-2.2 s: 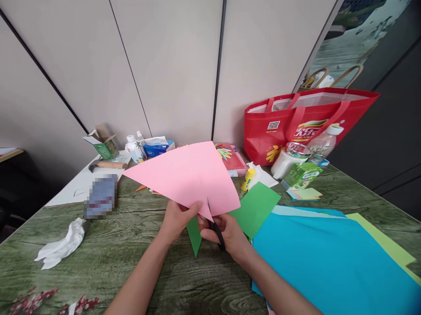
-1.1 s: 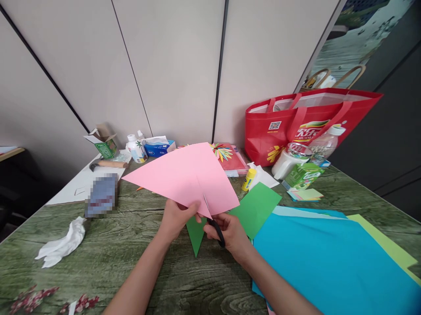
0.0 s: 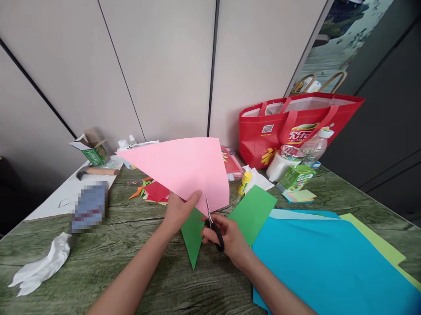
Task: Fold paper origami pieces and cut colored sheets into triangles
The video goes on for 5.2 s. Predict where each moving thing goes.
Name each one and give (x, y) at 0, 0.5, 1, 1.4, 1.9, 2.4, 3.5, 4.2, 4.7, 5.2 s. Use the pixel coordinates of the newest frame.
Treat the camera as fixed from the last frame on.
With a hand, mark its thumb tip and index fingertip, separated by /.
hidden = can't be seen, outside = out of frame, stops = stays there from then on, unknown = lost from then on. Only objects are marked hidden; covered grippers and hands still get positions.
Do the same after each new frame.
pink paper sheet: (185, 168) (196, 175) (192, 173) (195, 173) (193, 172) (193, 173) (186, 170) (187, 171) (188, 172) (191, 176)
black-handled scissors: (212, 224) (219, 224) (220, 224) (219, 223) (220, 224) (220, 224) (222, 231) (222, 224) (224, 227) (224, 221)
left hand: (200, 191)/(193, 183) (209, 198)/(204, 189) (209, 199)/(204, 191) (209, 200)/(203, 192) (208, 201)/(204, 193) (208, 202)/(203, 195) (202, 198)/(195, 188) (202, 199)/(196, 189) (201, 198)/(195, 188) (205, 202)/(199, 189)
right hand: (202, 231)/(202, 223) (207, 232)/(209, 216) (206, 228)/(209, 217) (205, 231)/(210, 218) (204, 231)/(209, 220) (204, 232)/(209, 222) (206, 231)/(211, 217) (206, 232)/(211, 220) (207, 229)/(212, 223) (207, 227)/(212, 215)

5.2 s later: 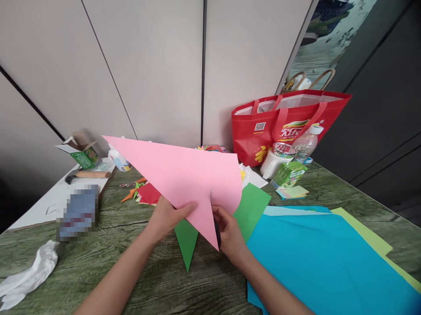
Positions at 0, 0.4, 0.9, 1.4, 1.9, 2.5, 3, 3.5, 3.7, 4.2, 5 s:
pink paper sheet: (182, 177) (182, 178) (182, 178) (182, 178) (184, 180) (188, 185) (188, 185) (189, 186) (189, 186) (190, 192) (193, 195)
black-handled scissors: (216, 222) (218, 222) (217, 221) (218, 221) (219, 224) (220, 215) (220, 212) (221, 215) (222, 222) (220, 224) (223, 220)
left hand: (196, 203)/(191, 190) (197, 205)/(193, 192) (197, 204)/(193, 191) (198, 204)/(193, 193) (190, 194)/(185, 185) (194, 200)/(191, 188) (194, 200)/(192, 189) (195, 201)/(192, 189) (195, 201)/(192, 190) (190, 203)/(189, 192) (193, 209)/(192, 197)
right hand: (198, 229)/(204, 216) (200, 227)/(206, 215) (200, 228)/(205, 216) (200, 231)/(205, 218) (200, 229)/(203, 217) (202, 223)/(209, 212) (204, 223)/(210, 214) (204, 223)/(207, 214) (204, 222)/(209, 215) (202, 224)/(208, 212) (207, 221)/(211, 210)

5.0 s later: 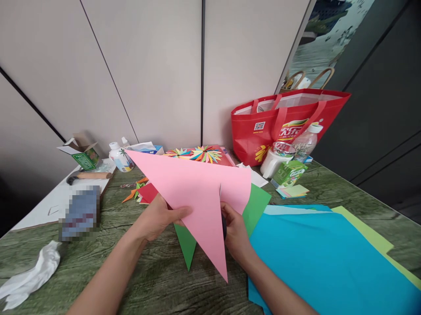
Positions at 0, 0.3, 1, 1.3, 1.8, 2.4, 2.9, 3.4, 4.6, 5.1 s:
pink paper sheet: (193, 194) (193, 194) (193, 195) (196, 203) (199, 205) (199, 205) (199, 205) (203, 211) (206, 214) (166, 185)
black-handled scissors: (223, 219) (223, 219) (223, 223) (224, 220) (226, 207) (225, 204) (225, 206) (228, 200) (231, 199) (240, 213)
left hand: (193, 209)/(192, 197) (194, 209)/(192, 196) (186, 197)/(185, 190) (189, 201)/(187, 191) (192, 202)/(190, 194) (192, 203)/(190, 194) (192, 204)/(189, 194) (195, 207)/(192, 197) (198, 211)/(195, 199) (167, 191)/(161, 181)
right hand: (207, 221)/(211, 209) (208, 221)/(211, 211) (206, 223)/(210, 214) (206, 220)/(211, 208) (209, 217)/(213, 206) (210, 217)/(214, 207) (210, 218)/(213, 209) (210, 217)/(216, 203) (215, 213)/(219, 202) (228, 208)/(235, 198)

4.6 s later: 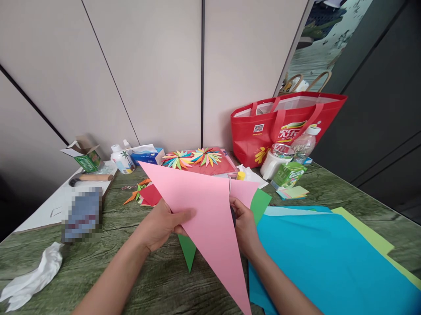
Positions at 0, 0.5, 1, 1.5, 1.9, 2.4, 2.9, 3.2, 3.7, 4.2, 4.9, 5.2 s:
pink paper sheet: (207, 214) (167, 186) (161, 220) (172, 223) (170, 224) (175, 224) (179, 221) (184, 224) (209, 204) (195, 214) (179, 200) (181, 202)
black-handled scissors: (231, 199) (244, 225) (231, 232) (289, 215) (237, 222) (223, 213) (228, 212) stops
pink paper strip: hidden (218, 210) (215, 215) (293, 251) stops
left hand: (199, 211)/(196, 200) (168, 192)/(162, 183) (158, 219)/(161, 212) (163, 223)/(163, 214) (161, 218)/(162, 214) (164, 221)/(164, 213) (166, 225)/(168, 214) (171, 227)/(173, 213) (189, 244)/(182, 209) (199, 257)/(184, 209) (155, 220)/(162, 206) (153, 216)/(157, 201)
right hand: (216, 214)/(219, 203) (229, 209)/(235, 199) (226, 212)/(227, 201) (292, 207)/(278, 199) (236, 213)/(241, 204) (232, 207)/(230, 203) (242, 204)/(245, 201) (200, 230)/(195, 230) (211, 214)/(212, 214) (195, 256)/(196, 231) (206, 217)/(206, 217) (212, 212)/(208, 206)

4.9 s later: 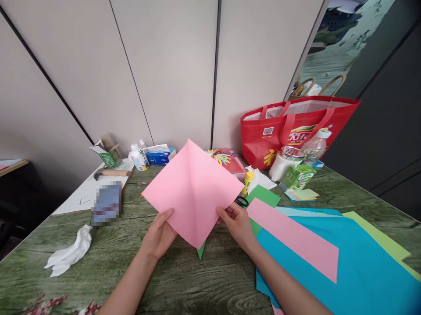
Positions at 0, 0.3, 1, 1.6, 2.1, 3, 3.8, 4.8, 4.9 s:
pink paper sheet: (193, 192) (195, 195) (196, 219) (196, 219) (190, 218) (203, 198) (203, 208) (198, 218) (198, 218)
left hand: (173, 208)/(177, 197) (170, 205)/(173, 193) (171, 210)/(174, 196) (177, 219)/(178, 209) (175, 219)/(176, 210) (157, 203)/(173, 189) (180, 213)/(178, 207) (173, 205)/(169, 202) (172, 205)/(168, 201)
right hand: (217, 208)/(216, 210) (223, 204)/(218, 200) (226, 205)/(221, 206) (226, 205)/(226, 190) (227, 216)/(226, 198) (228, 203)/(228, 201) (230, 200)/(228, 197) (225, 203)/(222, 201) (226, 203)/(223, 200)

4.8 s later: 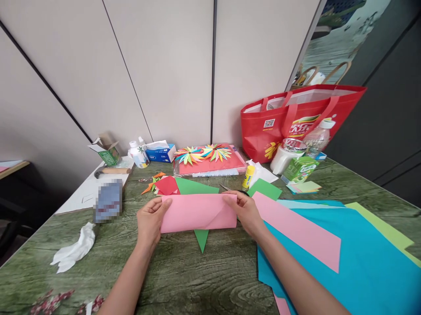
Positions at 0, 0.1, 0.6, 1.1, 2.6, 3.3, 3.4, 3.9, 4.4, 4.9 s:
pink paper sheet: (199, 213) (199, 213) (199, 214) (198, 214) (197, 210) (198, 211) (198, 211) (199, 213) (197, 212) (204, 221)
left hand: (173, 201)/(169, 198) (172, 200)/(168, 197) (171, 200)/(168, 198) (170, 199)/(167, 198) (164, 198)/(161, 197) (165, 198)/(164, 198) (165, 198)/(164, 199) (165, 199)/(164, 198) (165, 199)/(164, 198) (167, 229)/(167, 232)
right hand: (226, 197)/(223, 195) (226, 197)/(223, 195) (225, 201)/(225, 195) (224, 203)/(225, 199) (229, 195)/(227, 197) (228, 198)/(228, 198) (228, 197)/(228, 199) (229, 198)/(230, 200) (229, 199)/(230, 199) (245, 236)/(247, 233)

